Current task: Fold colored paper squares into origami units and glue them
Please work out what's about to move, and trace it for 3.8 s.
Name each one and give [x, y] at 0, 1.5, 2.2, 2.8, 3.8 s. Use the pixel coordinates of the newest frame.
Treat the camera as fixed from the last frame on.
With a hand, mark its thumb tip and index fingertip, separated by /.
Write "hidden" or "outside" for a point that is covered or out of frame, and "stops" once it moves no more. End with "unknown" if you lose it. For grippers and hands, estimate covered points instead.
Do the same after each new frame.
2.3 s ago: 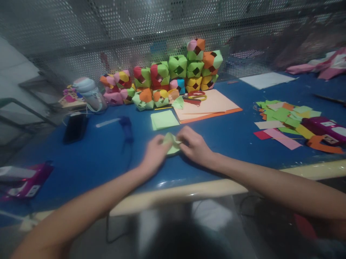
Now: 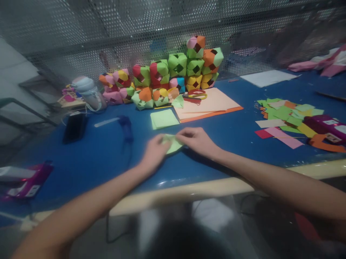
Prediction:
left hand: [172, 143]/[171, 142] [172, 142]/[172, 142] [176, 146]/[175, 150] [172, 145]/[173, 147] [170, 141]/[168, 143]

